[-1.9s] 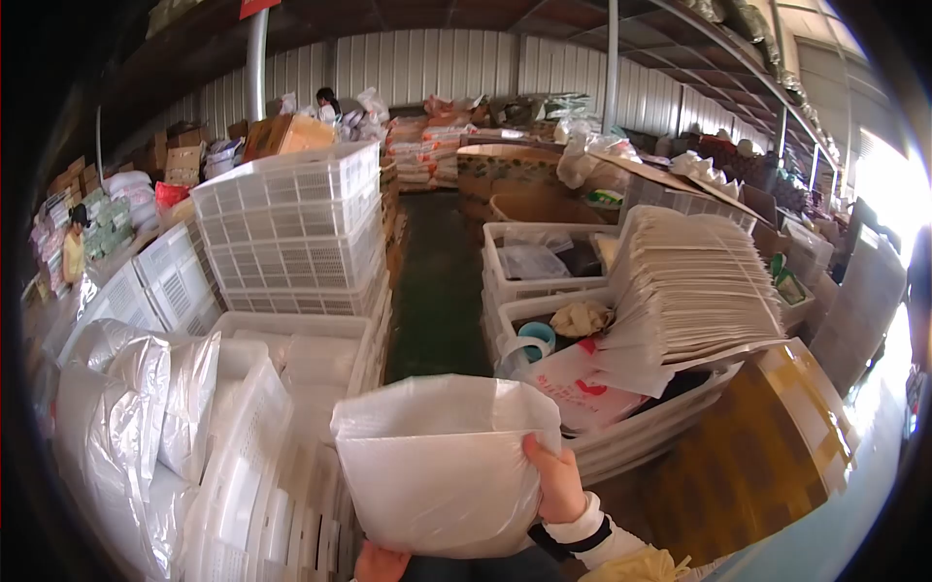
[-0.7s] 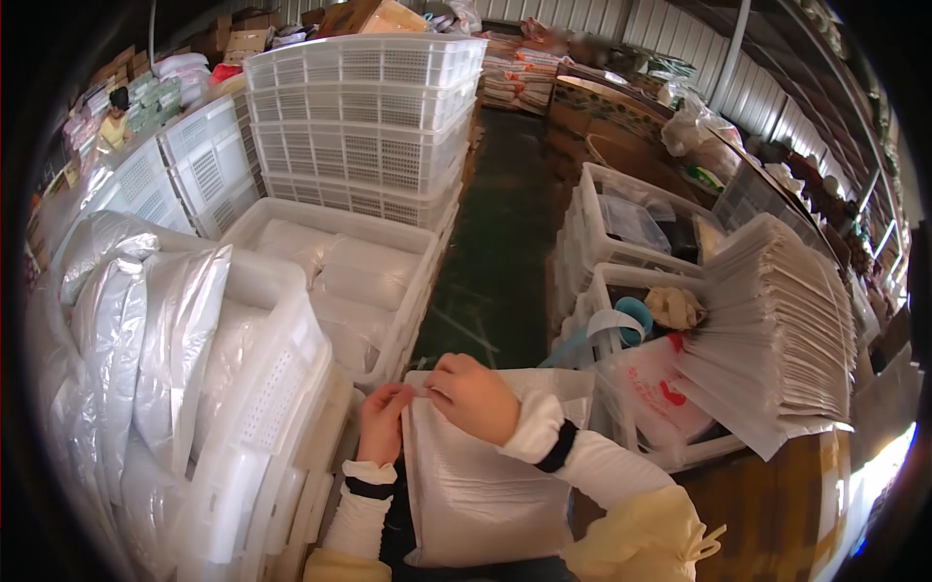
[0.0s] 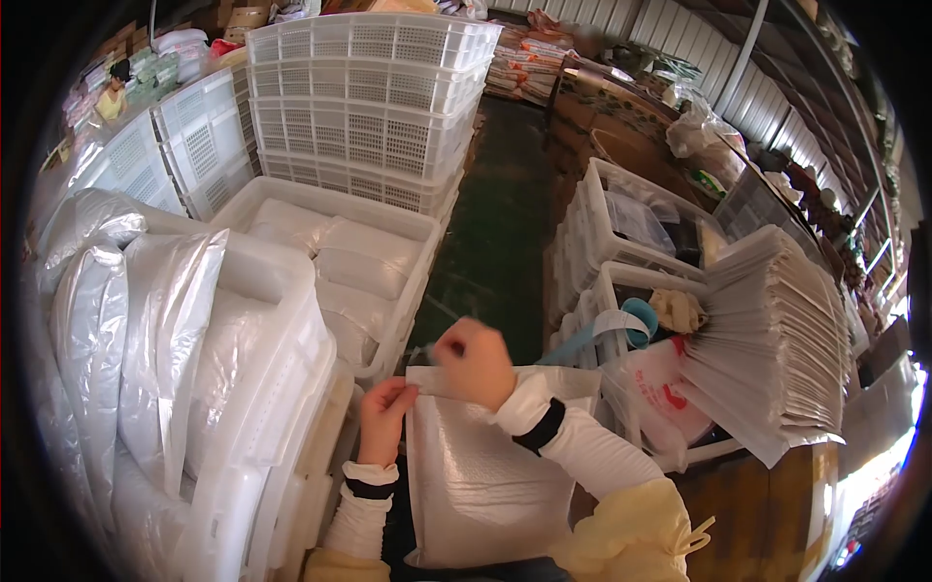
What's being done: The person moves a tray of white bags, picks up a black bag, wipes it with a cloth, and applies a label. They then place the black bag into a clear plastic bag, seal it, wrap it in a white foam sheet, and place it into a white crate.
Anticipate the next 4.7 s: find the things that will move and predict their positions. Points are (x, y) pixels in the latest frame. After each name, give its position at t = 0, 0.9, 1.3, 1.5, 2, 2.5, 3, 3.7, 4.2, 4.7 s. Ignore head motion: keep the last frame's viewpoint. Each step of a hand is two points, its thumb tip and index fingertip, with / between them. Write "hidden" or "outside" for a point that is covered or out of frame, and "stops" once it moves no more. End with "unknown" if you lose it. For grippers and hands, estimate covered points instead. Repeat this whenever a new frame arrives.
white bubble mailer: (492, 473) (485, 454) (499, 463) (500, 469) (501, 471) (512, 504) (526, 506) (509, 513) (498, 524) (494, 532)
left hand: (412, 390)/(412, 382) (410, 394)/(412, 391) (445, 434)/(441, 410) (444, 441)/(438, 412) (449, 457)/(444, 429) (438, 474)/(441, 468) (426, 506)/(420, 490) (415, 545)/(409, 542) (416, 577)/(414, 572) (423, 577)/(419, 567)
right hand: (445, 343)/(448, 342) (507, 268)/(503, 262) (570, 360)/(578, 317) (581, 456)/(607, 420) (564, 454)/(555, 438) (586, 486)/(581, 469) (616, 506)/(618, 492) (607, 525)/(607, 524) (598, 525)/(598, 524) (591, 523)/(591, 520)

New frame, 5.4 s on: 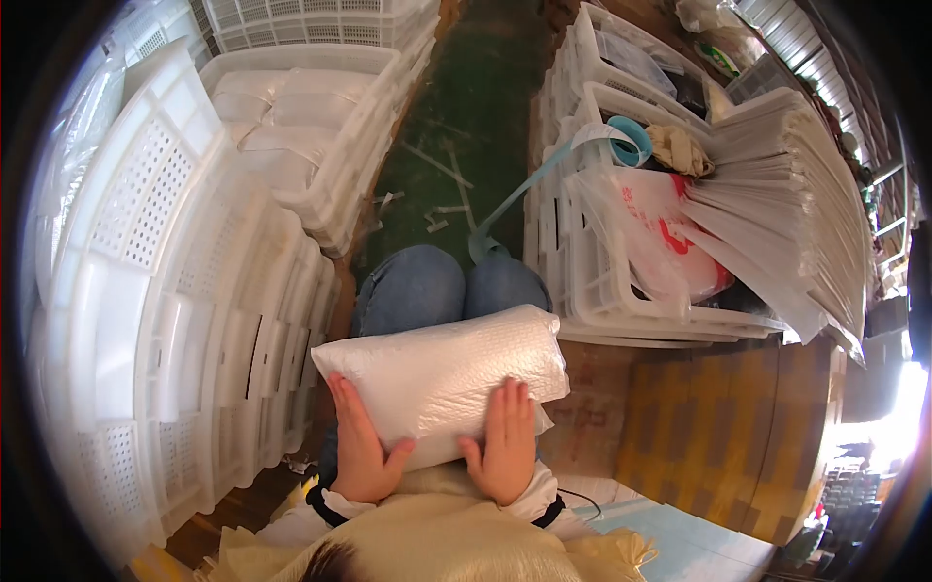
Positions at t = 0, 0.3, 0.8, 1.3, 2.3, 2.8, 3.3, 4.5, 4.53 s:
white bubble mailer: (441, 386) (439, 385) (459, 334) (450, 280) hidden hidden outside hidden hidden
left hand: (413, 440)/(349, 380) (402, 430)/(354, 376) (409, 342)/(383, 287) (425, 273)/(406, 217) unknown
right hand: (458, 440)/(496, 390) (487, 416)/(528, 375) (515, 341)/(527, 304) (532, 293)/(503, 289) unknown

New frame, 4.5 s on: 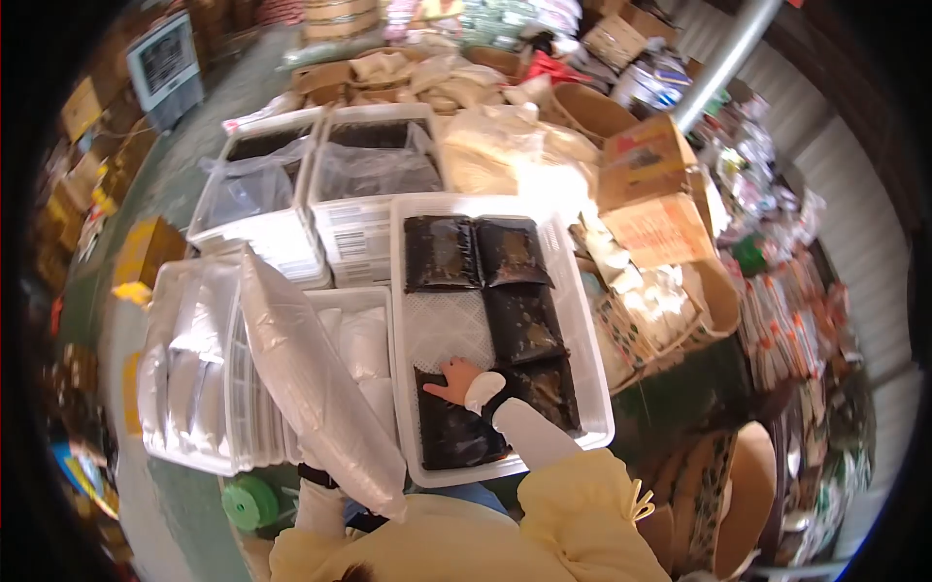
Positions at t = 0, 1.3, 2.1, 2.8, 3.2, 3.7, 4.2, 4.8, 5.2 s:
white bubble mailer: (320, 386) (357, 339) (445, 357) (463, 392) (477, 393) (456, 411) stops
glossy black bag: (456, 425) (468, 425) (609, 415) (692, 457) (673, 425) (615, 422) (357, 462) (179, 576) outside
left hand: (304, 410)/(324, 389) (301, 361)/(320, 343) (407, 370)/(407, 356) (463, 392)/(434, 381) (490, 371)/(467, 344) (518, 383)/(497, 349) (372, 477)/(343, 431) outside/(165, 576) outside
right hand: (429, 388)/(444, 369) (423, 378)/(432, 371) (654, 406)/(655, 397) (747, 444)/(742, 441) (727, 412)/(722, 407) (643, 410)/(651, 400) (287, 409)/(305, 369) (189, 573)/(184, 544) outside

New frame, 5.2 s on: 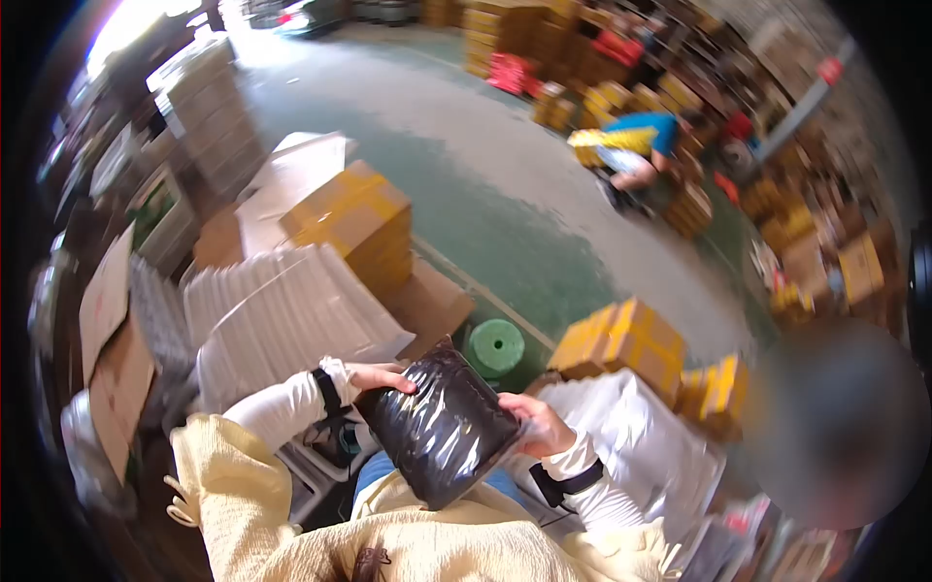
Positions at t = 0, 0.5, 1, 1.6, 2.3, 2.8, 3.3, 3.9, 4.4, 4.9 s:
glossy black bag: (441, 426) (372, 433) (303, 459) (358, 442) (441, 477) (470, 441) (486, 420) (449, 435) (465, 417) (483, 402)
left hand: (415, 387)/(422, 390) (350, 463)/(326, 430) (284, 483)/(288, 478) (368, 484)/(369, 487) (466, 510)/(467, 501) (482, 454)/(494, 456) (499, 427)/(511, 429) (467, 441)/(473, 446) (479, 424)/(488, 433) (494, 397)/(496, 420)
right hand: (515, 398)/(487, 401) (408, 426)/(388, 363) (329, 456)/(296, 395) (335, 406)/(318, 406) (412, 466)/(405, 463) (446, 436)/(441, 429) (456, 417)/(449, 410) (436, 423)/(420, 426) (447, 404)/(432, 412) (494, 415)/(481, 429)

